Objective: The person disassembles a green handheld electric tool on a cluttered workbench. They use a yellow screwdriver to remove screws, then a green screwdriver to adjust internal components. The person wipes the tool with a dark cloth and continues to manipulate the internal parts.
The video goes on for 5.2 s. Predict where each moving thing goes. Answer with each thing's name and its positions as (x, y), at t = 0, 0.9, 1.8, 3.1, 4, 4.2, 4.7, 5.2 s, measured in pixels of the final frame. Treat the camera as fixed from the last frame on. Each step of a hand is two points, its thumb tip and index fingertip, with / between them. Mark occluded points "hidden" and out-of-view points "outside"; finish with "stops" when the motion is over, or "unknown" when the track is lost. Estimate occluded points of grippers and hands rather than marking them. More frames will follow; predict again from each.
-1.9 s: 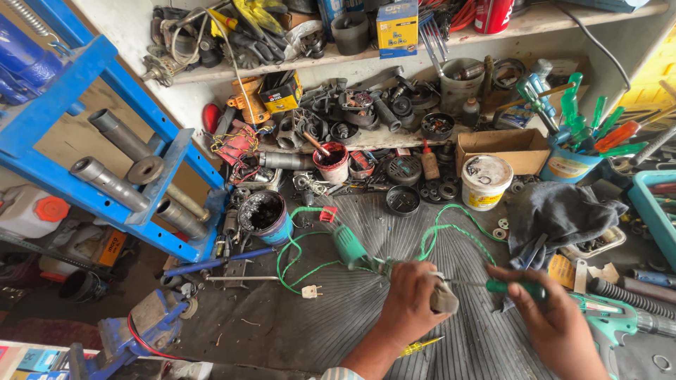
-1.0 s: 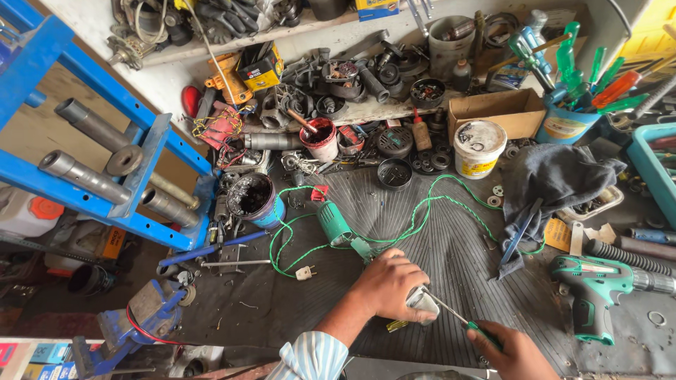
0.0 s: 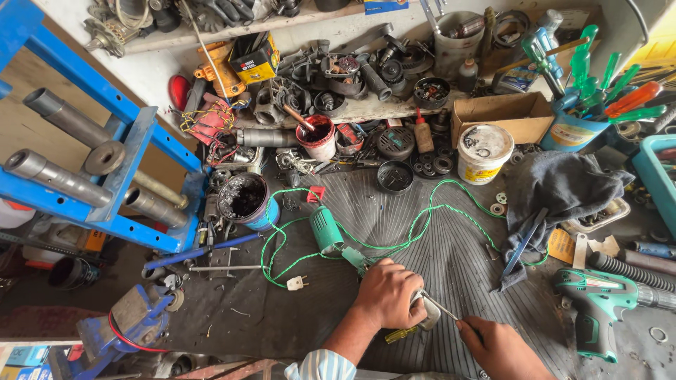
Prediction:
silver metal gear head: (427, 311) (429, 306) (429, 296) (432, 301) (431, 304) (431, 304) (431, 303) (424, 301)
green-handled screwdriver: (457, 320) (475, 319) (478, 312) (474, 307) (475, 307) (477, 316) (480, 315) (464, 303)
left hand: (419, 303)/(411, 294) (435, 298)/(439, 294) (450, 314)/(453, 286) (448, 299)/(447, 295) (453, 305)/(442, 288) (451, 300)/(445, 292) (452, 301)/(442, 297) (427, 292)/(429, 258)
right hand: (461, 327)/(465, 329) (461, 321)/(467, 300) (483, 326)/(487, 304) (489, 323)/(478, 302) (490, 317)/(490, 309) (477, 327)/(484, 310) (475, 325)/(485, 305) (456, 305)/(463, 300)

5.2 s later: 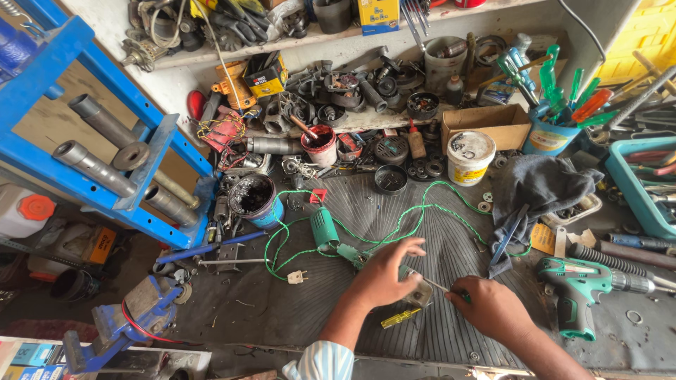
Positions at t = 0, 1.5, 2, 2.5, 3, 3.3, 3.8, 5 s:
green angle grinder body: (369, 263) (373, 265) (373, 266) (382, 272) (367, 267) (375, 267) (384, 270) (398, 272)
silver metal gear head: (418, 291) (422, 294) (430, 291) (417, 287) (419, 285) (420, 287) (417, 279) (429, 277)
green-handled screwdriver: (456, 294) (438, 280) (438, 277) (469, 280) (461, 312) (457, 313) (492, 268) (469, 270)
left hand: (420, 279)/(422, 247) (419, 279)/(419, 272) (429, 275)/(425, 267) (397, 185)/(393, 169) (413, 298)/(415, 275) (412, 309)/(413, 268) (399, 303)/(407, 247) (400, 294)/(413, 255)
right hand: (449, 298)/(456, 293) (419, 313)/(433, 275) (425, 310)/(436, 272) (465, 283)/(469, 277) (451, 314)/(450, 306) (443, 312)/(441, 300) (430, 293)/(435, 262) (454, 294)/(467, 258)

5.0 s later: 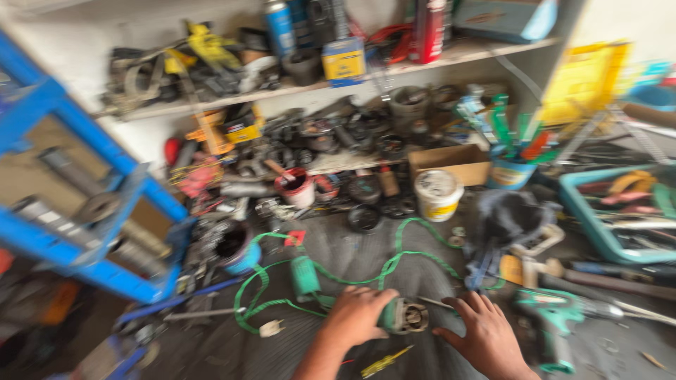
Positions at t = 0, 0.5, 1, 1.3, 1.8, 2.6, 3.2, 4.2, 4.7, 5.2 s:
green angle grinder body: (380, 312) (361, 304) (380, 309) (376, 309) (378, 313) (379, 315) (374, 311) (363, 306) stops
silver metal gear head: (412, 316) (395, 310) (406, 316) (408, 317) (409, 319) (410, 322) (406, 321) (400, 318) stops
green-handled screwdriver: (449, 306) (456, 312) (446, 341) (455, 346) (454, 351) (451, 360) (434, 345) (449, 352) (444, 348) (444, 348)
left hand: (383, 337)/(394, 294) (383, 334)/(387, 277) (405, 336)/(399, 293) (412, 337)/(400, 291) (408, 343)/(400, 292) (406, 346)/(400, 296) (402, 347)/(398, 299) (436, 334)/(442, 346) (430, 334)/(436, 341) (426, 333)/(435, 336)
right hand: (437, 333)/(446, 294) (459, 324)/(467, 312) (446, 356)/(450, 335) (455, 359)/(460, 344) (454, 363)/(459, 348) (454, 354)/(440, 375) (442, 360)/(435, 337) (465, 351)/(468, 339) (451, 355)/(449, 351) (456, 353)/(455, 352)

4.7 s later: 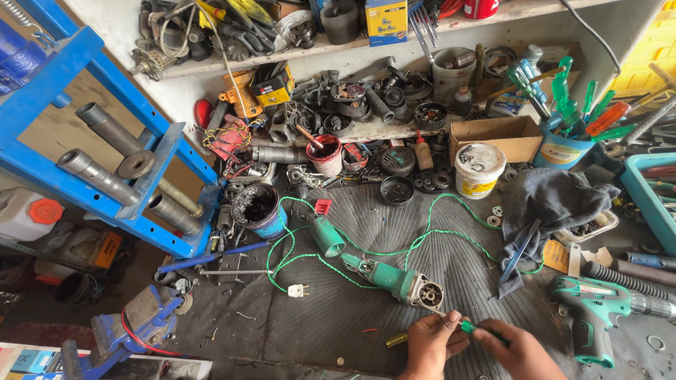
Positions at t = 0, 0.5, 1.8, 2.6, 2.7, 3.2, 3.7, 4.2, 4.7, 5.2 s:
left hand: (454, 312)/(459, 319) (451, 310)/(459, 314) (452, 308)/(454, 316) (454, 309)/(458, 314) (453, 309)/(456, 314) (456, 309)/(462, 310) (455, 311)/(462, 308) (455, 310)/(459, 312) (451, 308)/(460, 308) (432, 318)/(433, 315)
right hand: (474, 335)/(473, 330) (479, 333)/(478, 331) (479, 341)/(481, 324) (485, 335)/(497, 316) (494, 324)/(487, 318) (487, 338)/(496, 317) (482, 338)/(496, 320) (483, 342)/(486, 320) (477, 343)/(479, 326) (472, 338)/(479, 328)

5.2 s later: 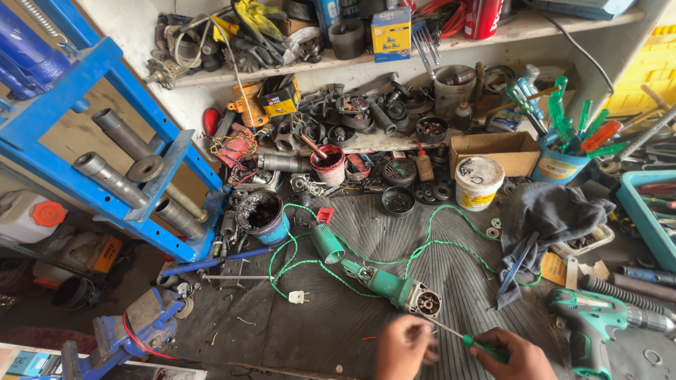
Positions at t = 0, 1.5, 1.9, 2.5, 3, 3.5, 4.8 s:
green angle grinder body: (388, 286) (388, 286) (388, 286) (389, 289) (401, 302) (403, 301) (376, 288)
silver metal gear head: (426, 302) (426, 302) (426, 302) (421, 299) (438, 308) (441, 308) (444, 300)
green-handled screwdriver: (470, 342) (480, 304) (482, 302) (498, 306) stops
green plastic rear cover: (327, 244) (327, 244) (327, 244) (327, 244) (330, 260) (330, 263) (314, 246)
left hand: (430, 328)/(432, 325) (425, 294)/(423, 285) (398, 207)/(400, 199) (396, 313)/(411, 270) (403, 324)/(407, 290) (406, 324)/(403, 292) (380, 311)/(383, 273)
right hand: (470, 350)/(477, 340) (482, 311)/(490, 302) (480, 306)/(485, 296) (407, 321)/(417, 269) (425, 333)/(427, 281) (428, 333)/(429, 282) (434, 324)/(440, 277)

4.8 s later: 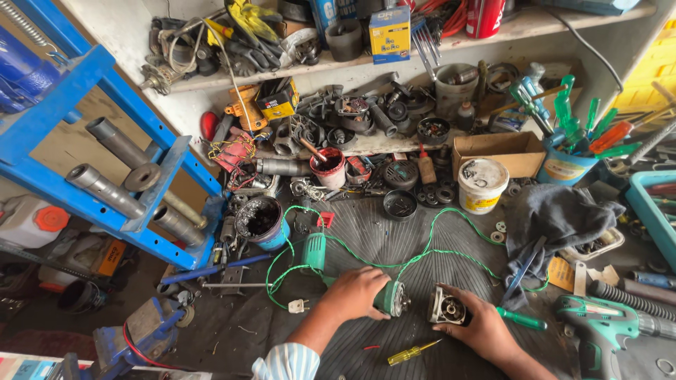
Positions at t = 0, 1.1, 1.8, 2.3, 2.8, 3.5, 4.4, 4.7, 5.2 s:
dark cloth: (557, 217) (557, 217) (557, 217) (561, 220) (577, 186) (445, 294) (442, 302) (447, 286) (444, 295)
small metal gear: hidden hidden hidden (408, 300) (411, 287) hidden (430, 262) (431, 255) hidden
thin blue hand tool: (520, 274) (520, 274) (520, 274) (520, 274) (509, 276) (473, 235) stops
left hand: (383, 318)/(386, 278) (434, 319)/(434, 310) (431, 317)/(428, 314) (424, 297)/(421, 295) (419, 284)/(420, 283) (437, 273)/(437, 265) (435, 263)/(435, 259) (433, 260)/(433, 254) (428, 265)/(438, 254)
right hand: (439, 331)/(444, 282) (446, 324)/(447, 279) (449, 326)/(439, 288) (550, 244)/(572, 240) (599, 202)/(585, 174) (461, 260)/(465, 260) (477, 258)/(475, 255) (470, 242)/(461, 241) (455, 265)/(448, 267)

